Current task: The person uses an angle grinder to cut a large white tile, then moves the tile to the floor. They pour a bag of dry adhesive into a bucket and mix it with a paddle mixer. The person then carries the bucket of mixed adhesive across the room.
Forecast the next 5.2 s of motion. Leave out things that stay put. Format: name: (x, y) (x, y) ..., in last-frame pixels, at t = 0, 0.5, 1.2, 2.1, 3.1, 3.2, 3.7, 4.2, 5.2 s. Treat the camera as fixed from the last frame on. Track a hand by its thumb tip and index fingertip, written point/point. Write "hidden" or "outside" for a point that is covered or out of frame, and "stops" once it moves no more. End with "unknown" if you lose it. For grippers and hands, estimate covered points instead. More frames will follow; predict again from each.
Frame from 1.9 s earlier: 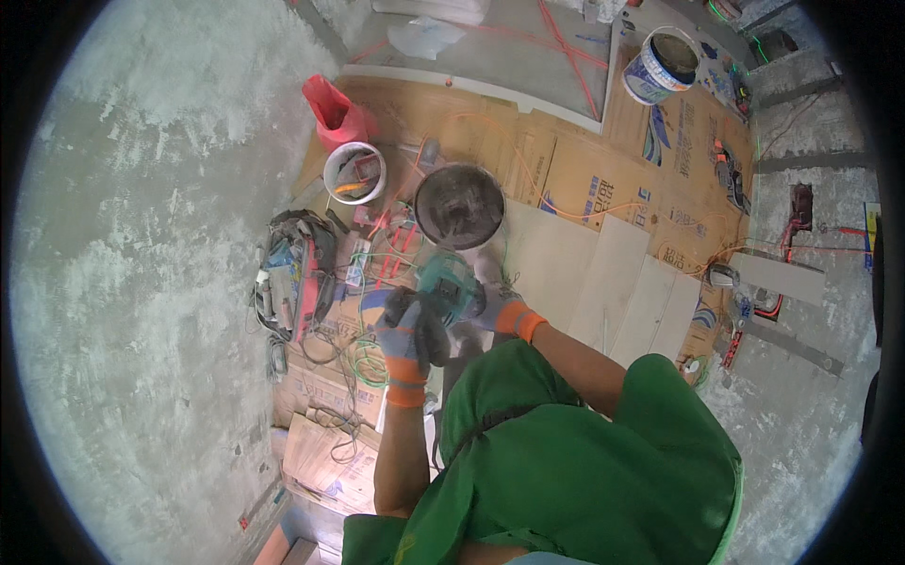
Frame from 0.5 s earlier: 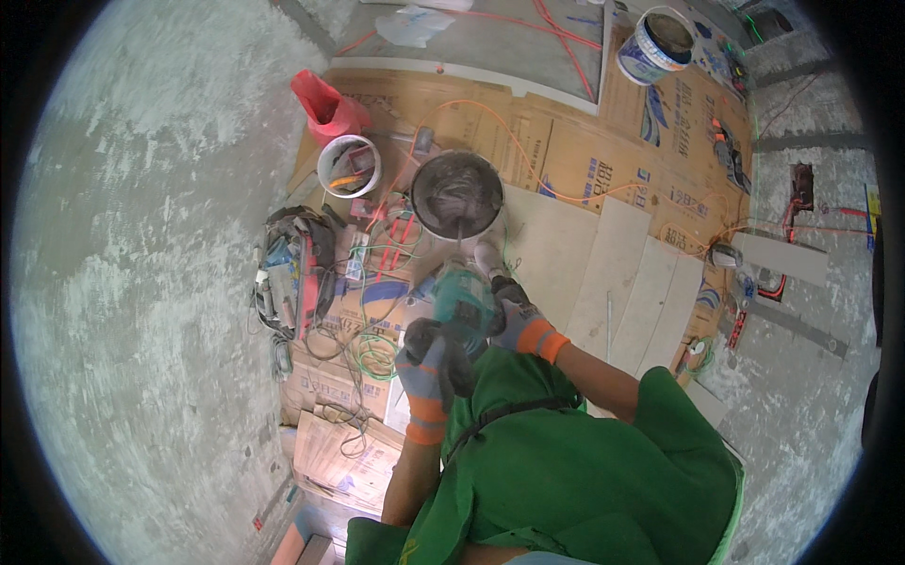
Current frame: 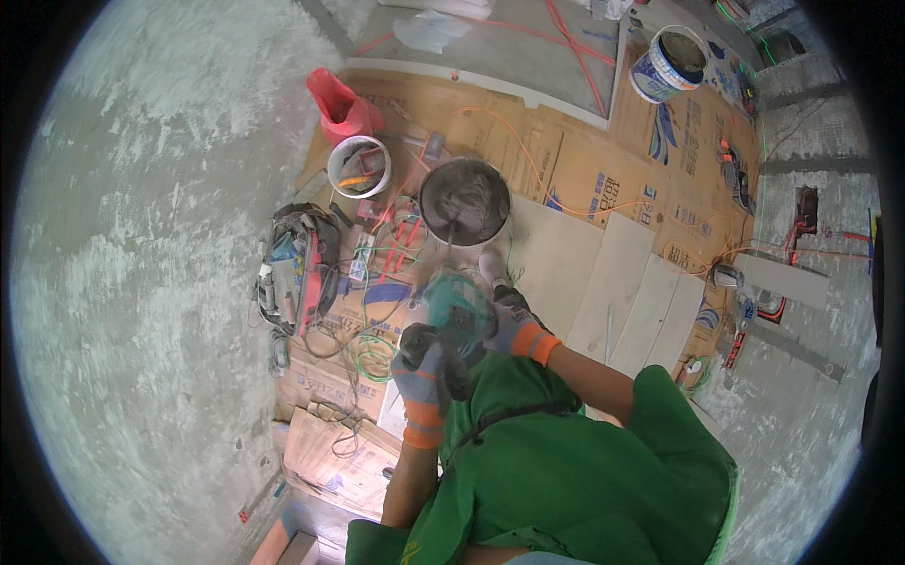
teal electric paddle mixer: (457, 309) (445, 275) (472, 242) (494, 266) (479, 298) (478, 297) (468, 297) (463, 293) (469, 251)
left hand: (430, 342)/(432, 336) (437, 308)/(433, 301) (471, 268)/(461, 257) (496, 301)/(489, 287) (473, 330)/(473, 334) (472, 331)/(473, 336) (461, 332)/(463, 332) (465, 331)/(463, 326) (485, 287)/(478, 277)
right hand: (485, 341)/(489, 315) (465, 314)/(473, 296) (489, 279)/(497, 261) (506, 311)/(518, 286) (506, 339)/(517, 313) (504, 340)/(516, 312) (493, 340)/(502, 308) (494, 330)/(496, 304) (491, 293)/(498, 270)

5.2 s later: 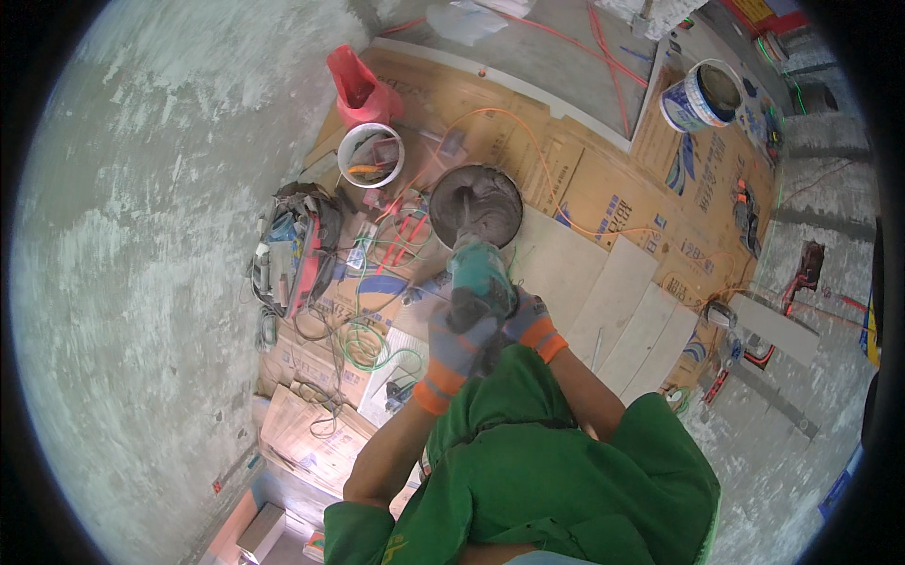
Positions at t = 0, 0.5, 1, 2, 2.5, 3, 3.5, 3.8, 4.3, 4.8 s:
teal electric paddle mixer: (478, 274) (494, 267) (499, 263) (503, 239) (511, 279) (503, 291) (494, 272) (483, 277) (480, 288) (474, 297)
left hand: (492, 324)/(485, 311) (512, 314)/(504, 306) (525, 311)/(516, 304) (503, 244)/(501, 235) (511, 312)/(505, 312) (504, 316)/(503, 317) (490, 282)/(486, 275) (474, 285)/(473, 288) (472, 300)/(470, 300) (462, 315)/(464, 318)
right hand: (492, 314)/(501, 291) (502, 311)/(514, 287) (508, 307)/(517, 285) (508, 280)/(519, 268) (519, 333)/(534, 309) (513, 340)/(527, 317) (503, 308)/(515, 292) (499, 301)/(504, 290) (499, 317)/(499, 296) (495, 322)/(496, 302)

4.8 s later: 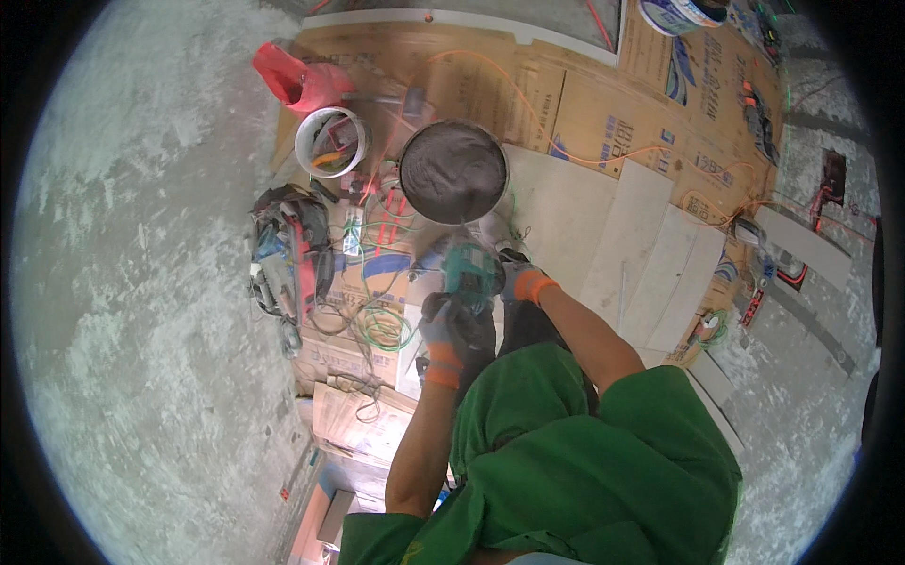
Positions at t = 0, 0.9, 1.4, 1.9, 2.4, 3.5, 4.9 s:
teal electric paddle mixer: (470, 273) (463, 278) (460, 283) (457, 287) (455, 291) (451, 312) (431, 304)
left hand: (455, 304)/(459, 305) (452, 320)/(451, 310) (443, 319)/(444, 318) (440, 323)/(443, 321) (439, 331)/(444, 329) (430, 359)/(434, 360) (416, 358)/(414, 354)
right hand: (502, 289)/(500, 266) (496, 292)/(496, 282) (492, 301)/(489, 285) (486, 311)/(489, 289) (486, 319)/(490, 293) (480, 327)/(484, 305) (458, 323)/(462, 301)

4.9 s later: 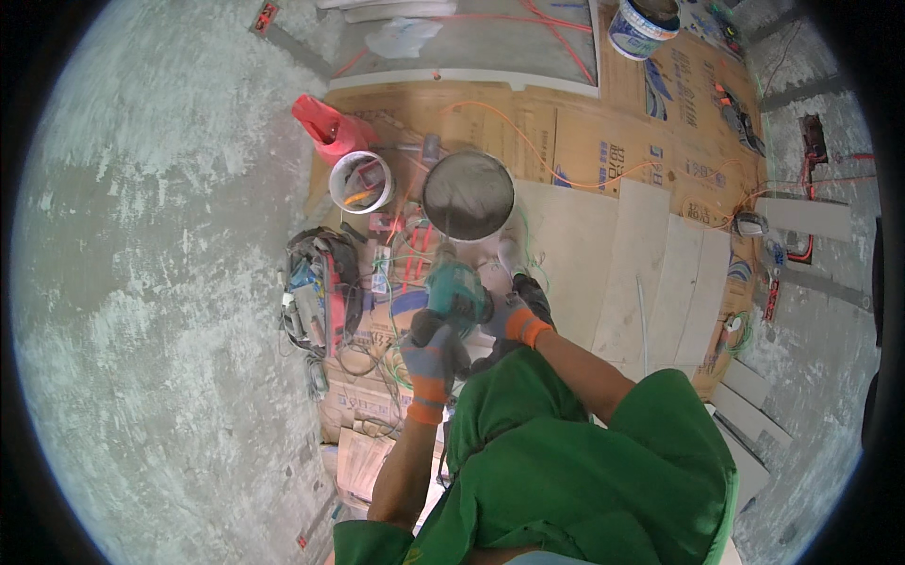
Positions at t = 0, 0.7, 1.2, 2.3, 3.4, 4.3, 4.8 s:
teal electric paddle mixer: (455, 292) (472, 244) (483, 234) (495, 232) (508, 206) (533, 226) (545, 239)
left hand: (443, 327)/(441, 323) (487, 268)/(484, 267) (503, 261)/(495, 256) (528, 266)/(515, 255) (535, 198)/(527, 190) (576, 204)/(573, 205) (600, 224)/(594, 220)
right hand: (483, 321)/(485, 302) (486, 285)/(494, 266) (495, 282)/(508, 257) (508, 284)/(515, 253) (524, 250)/(529, 233) (539, 273)/(541, 253) (549, 288)/(551, 271)

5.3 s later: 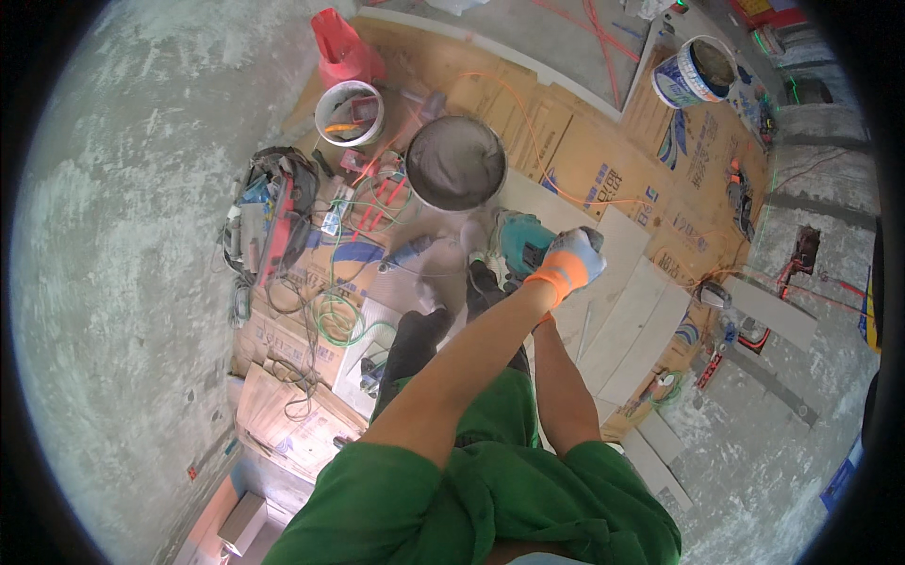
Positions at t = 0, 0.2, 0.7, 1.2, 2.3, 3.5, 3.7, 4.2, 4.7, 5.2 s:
teal electric paddle mixer: (526, 244) (530, 248) (546, 264) (547, 261) (487, 246) (513, 235) (521, 238) (513, 259) (469, 235) (485, 213)
left hand: (598, 259)/(591, 246) (604, 268)/(596, 254) (627, 296)/(618, 284) (633, 297)/(623, 286) (583, 263)/(560, 256) (587, 289)/(568, 272) (599, 287)/(583, 276) (619, 290)/(590, 286) (568, 261)/(542, 261) (573, 228)/(548, 227)
right hand: (515, 286)/(520, 271) (520, 288)/(525, 274) (547, 295)/(541, 283) (559, 302)/(548, 292) unknown

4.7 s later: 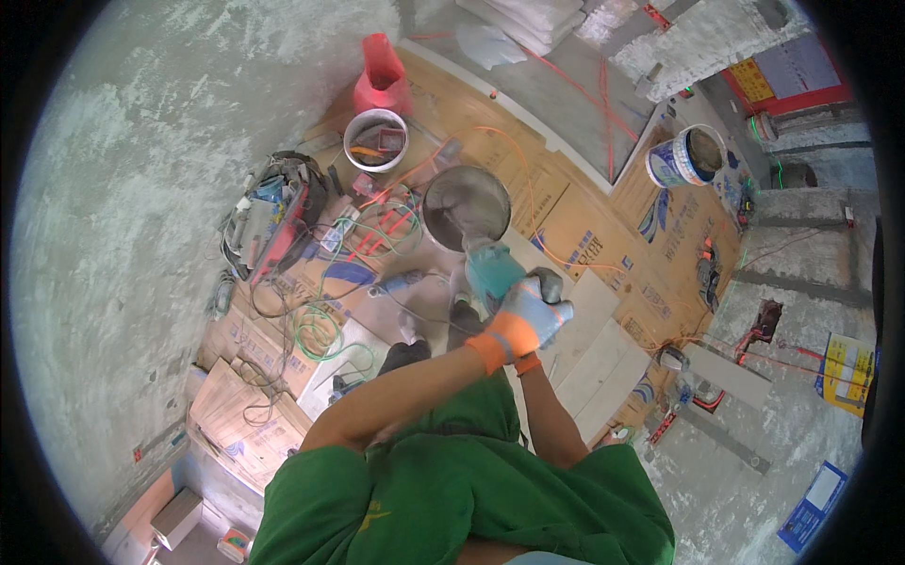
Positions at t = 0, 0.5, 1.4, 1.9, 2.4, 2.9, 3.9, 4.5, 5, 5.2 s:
teal electric paddle mixer: (493, 273) (510, 257) (520, 244) (492, 231) (488, 255) (495, 272) (442, 324) stops
left hand: (568, 304)/(548, 301) (576, 280)/(558, 276) (585, 267)/(569, 261) (557, 246)/(540, 248) (553, 274)/(532, 275) (540, 281)/(529, 284) (421, 364)/(428, 352) (415, 371)/(428, 356) (415, 372)/(426, 366) (413, 369)/(419, 351)

